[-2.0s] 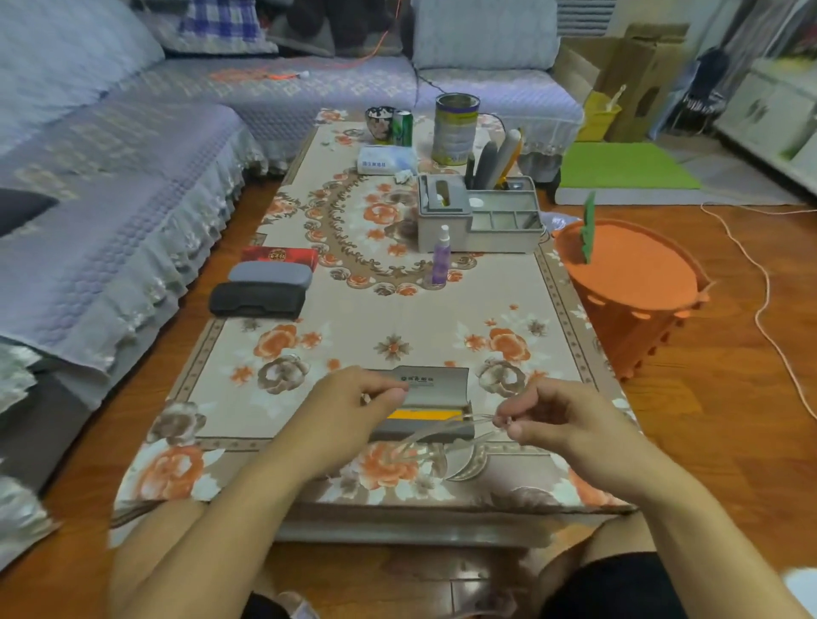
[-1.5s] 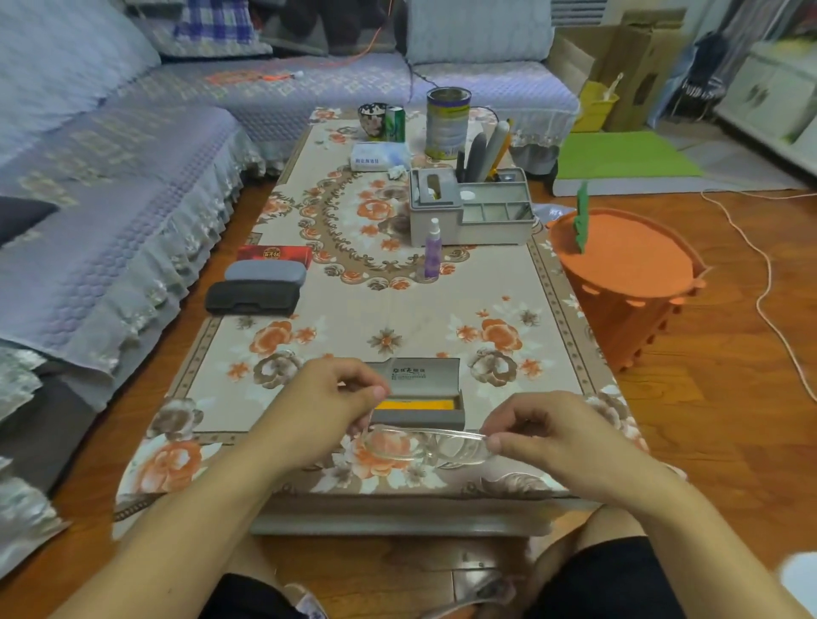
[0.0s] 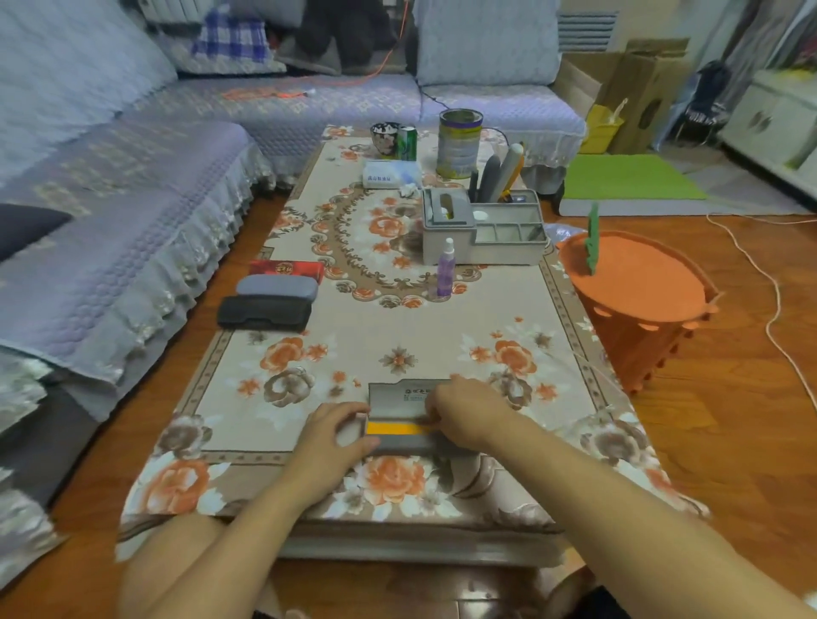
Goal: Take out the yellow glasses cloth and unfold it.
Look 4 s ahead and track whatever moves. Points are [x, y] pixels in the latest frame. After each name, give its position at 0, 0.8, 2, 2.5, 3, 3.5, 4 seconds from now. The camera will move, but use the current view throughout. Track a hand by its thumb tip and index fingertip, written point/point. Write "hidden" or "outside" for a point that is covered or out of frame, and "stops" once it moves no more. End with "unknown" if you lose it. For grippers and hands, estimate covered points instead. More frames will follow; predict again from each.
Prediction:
gray glasses case: [411, 416] [307, 390] stops
yellow glasses cloth: [398, 428] [423, 438] [406, 467] [415, 483] [404, 478] [382, 476] [307, 399]
left hand: [377, 439]/[372, 407] [288, 430]/[276, 383] [368, 407]/[386, 400] [383, 419]/[427, 431] [410, 447]/[418, 452] [321, 432]/[337, 439] [249, 415]/[247, 397]
right hand: [445, 413]/[442, 419] [452, 407]/[443, 431] [438, 427]/[432, 408] [424, 432]/[417, 448] [441, 444]/[444, 444] [428, 435]/[429, 446] [435, 406]/[429, 388]

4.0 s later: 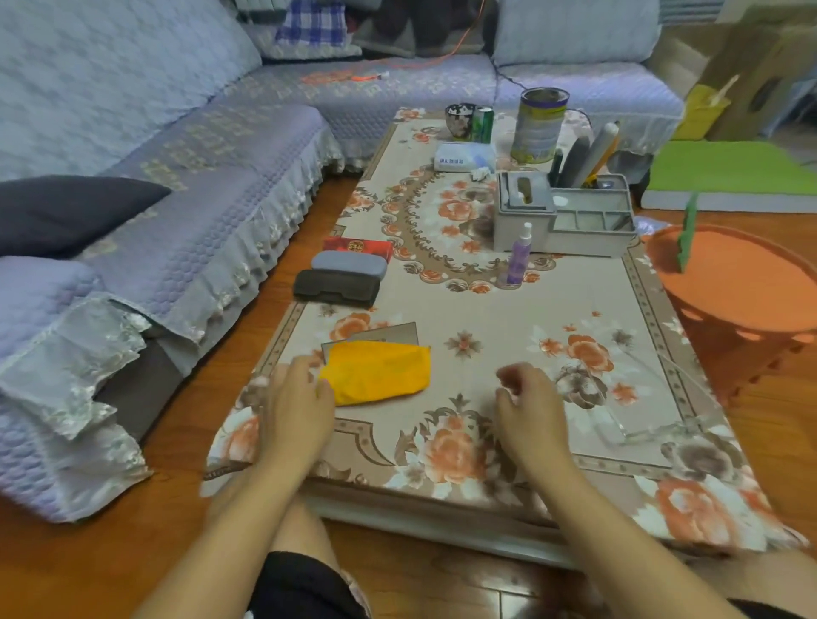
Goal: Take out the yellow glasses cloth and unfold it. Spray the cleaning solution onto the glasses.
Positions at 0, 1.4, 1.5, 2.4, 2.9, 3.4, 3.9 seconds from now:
clear-framed glasses: [651, 426] [515, 438] [508, 396] [457, 317] [508, 317] [527, 305] [532, 310]
yellow glasses cloth: [375, 371] [349, 371] stops
purple spray bottle: [518, 257] [518, 257] [518, 257] [584, 335] [604, 396] [567, 353] [569, 349]
left hand: [323, 380]/[321, 364] [448, 391]/[462, 397] [454, 360]/[466, 361] [425, 310]/[432, 301] [456, 311]/[465, 299] [475, 316]/[479, 294] [479, 316]/[481, 294]
right hand: [504, 393]/[498, 375] [587, 406]/[578, 414] [572, 374]/[564, 386] [583, 311]/[569, 243] [582, 368]/[536, 305] [541, 365]/[547, 296] [545, 353]/[560, 292]

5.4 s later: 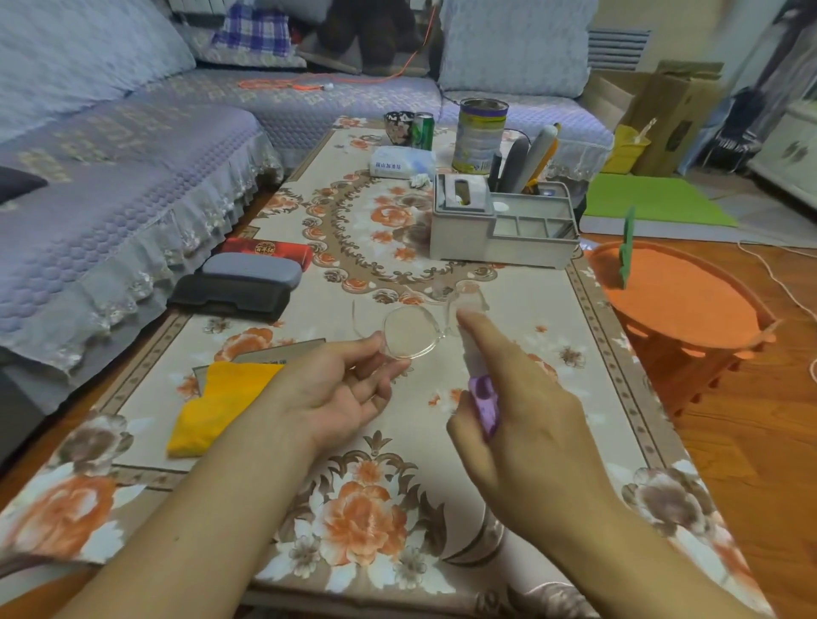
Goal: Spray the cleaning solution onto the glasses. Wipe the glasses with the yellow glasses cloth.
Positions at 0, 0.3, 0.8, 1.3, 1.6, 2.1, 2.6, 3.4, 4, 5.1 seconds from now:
clear-framed glasses: [443, 325] [452, 332] [448, 320] [402, 352] [369, 355] [356, 336] [223, 356] [239, 448] [470, 435] [479, 454]
yellow glasses cloth: [223, 402] [223, 402] [223, 402] [223, 402] [223, 402] [223, 402] [223, 402] [275, 368] [594, 420] [620, 381]
purple spray bottle: [483, 389] [493, 379] [575, 356] [602, 333] [516, 249] [474, 258] stops
left hand: [391, 346]/[395, 342] [398, 345]/[402, 345] [389, 339]/[399, 341] [341, 340]/[350, 328] [308, 325]/[319, 313] [296, 307]/[308, 295] [138, 335]/[145, 320] [181, 388]/[184, 366] [418, 367]/[438, 353] [430, 385]/[451, 370]
right hand: [459, 400]/[458, 308] [468, 385]/[477, 307] [543, 362]/[552, 295] [585, 308]/[593, 294] [509, 241]/[514, 229] [466, 269]/[472, 249] [401, 381]/[404, 392] [330, 308]/[345, 323] [577, 359]/[573, 358] [669, 309]/[649, 335]

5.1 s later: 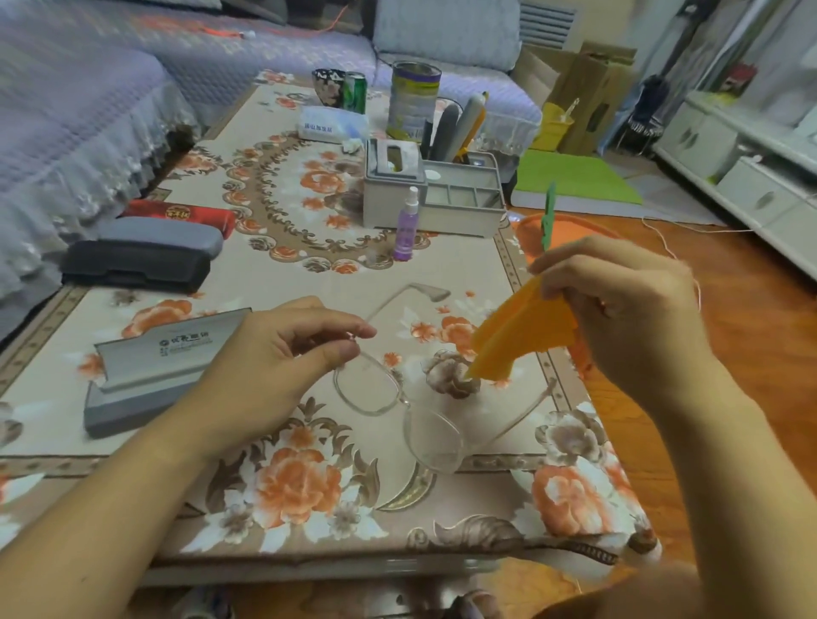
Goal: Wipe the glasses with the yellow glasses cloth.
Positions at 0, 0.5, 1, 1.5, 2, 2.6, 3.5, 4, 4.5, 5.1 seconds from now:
clear-framed glasses: [405, 406] [416, 417] [458, 442] [456, 423] [427, 398] [412, 397] [400, 440] [413, 425] [414, 442] [410, 413]
yellow glasses cloth: [523, 328] [478, 352] [446, 365] [421, 370] [407, 347] [390, 343] [413, 355] [386, 362] [453, 304] [388, 328]
left hand: [356, 345]/[376, 329] [359, 355]/[379, 342] [408, 361]/[422, 351] [393, 354]/[407, 338] [360, 336]/[373, 308] [362, 336]/[368, 313] [358, 351]/[377, 327] [364, 342]/[379, 319] [369, 356]/[384, 331] [353, 335]/[365, 309]
right hand: [569, 266]/[553, 289] [506, 301]/[480, 295] [431, 304]/[412, 291] [421, 310]/[431, 333] [421, 289]/[435, 306] [418, 324]/[412, 306] [418, 341]/[409, 309] [382, 362]/[379, 317] [469, 277]/[441, 241] [388, 341]/[383, 297]

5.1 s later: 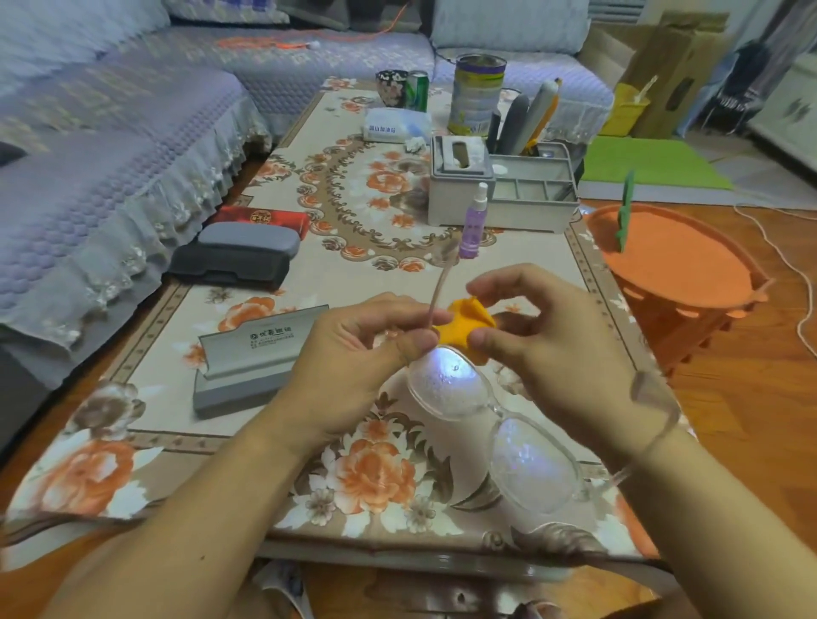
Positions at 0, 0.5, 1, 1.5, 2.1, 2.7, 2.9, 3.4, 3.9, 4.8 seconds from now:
clear-framed glasses: [497, 413] [480, 402] [489, 438] [496, 479] [479, 466] [492, 476] [486, 473] [481, 477] [487, 474] [462, 462]
yellow glasses cloth: [463, 327] [468, 323] [438, 408] [438, 457] [433, 426] [441, 453] [440, 452] [440, 444] [440, 446] [428, 437]
left hand: [438, 334]/[450, 308] [421, 324]/[439, 297] [453, 355]/[467, 325] [468, 389]/[474, 377] [444, 384]/[452, 370] [466, 381]/[469, 366] [457, 377]/[461, 362] [464, 368]/[465, 365] [459, 354]/[467, 350] [451, 343]/[460, 341]
right hand: [469, 339]/[466, 296] [485, 307]/[473, 278] [439, 365]/[432, 373] [438, 441]/[414, 432] [457, 387]/[421, 380] [422, 441]/[417, 416] [413, 413]/[415, 408] [413, 431]/[394, 411] [433, 406]/[405, 423] [403, 434]/[408, 410]

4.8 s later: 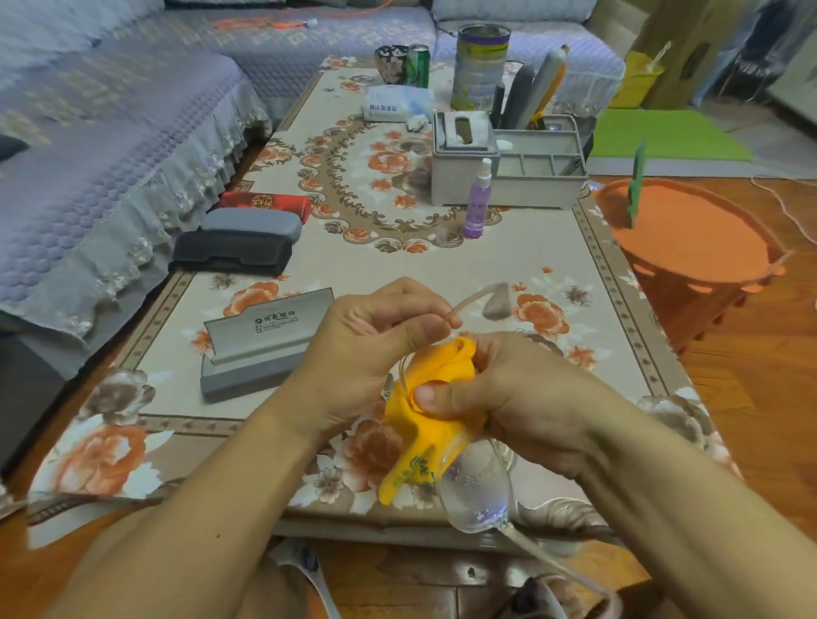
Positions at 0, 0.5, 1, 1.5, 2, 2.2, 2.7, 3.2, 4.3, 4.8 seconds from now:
clear-framed glasses: [465, 438] [469, 429] [469, 437] [520, 315] [494, 338] [505, 345] [457, 335] [466, 343] [412, 306] [470, 417]
yellow glasses cloth: [431, 413] [408, 423] [423, 433] [503, 272] [486, 286] [484, 295] [471, 296] [486, 304] [545, 291] [462, 305]
left hand: [452, 318]/[461, 317] [426, 331]/[440, 328] [417, 390]/[448, 335] [431, 324]/[466, 360] [473, 324]/[534, 357] [488, 338]/[545, 371] [433, 312]/[470, 357] [455, 332]/[486, 374] [382, 300]/[416, 329] [435, 324]/[458, 367]
right hand: [406, 411]/[410, 388] [433, 414]/[402, 400] [410, 401]/[403, 389] [526, 239]/[482, 238] [480, 318]/[471, 316] [476, 301]/[455, 286] [487, 275]/[459, 278] [491, 256]/[475, 296] [537, 270]/[541, 269] [442, 308]/[453, 287]

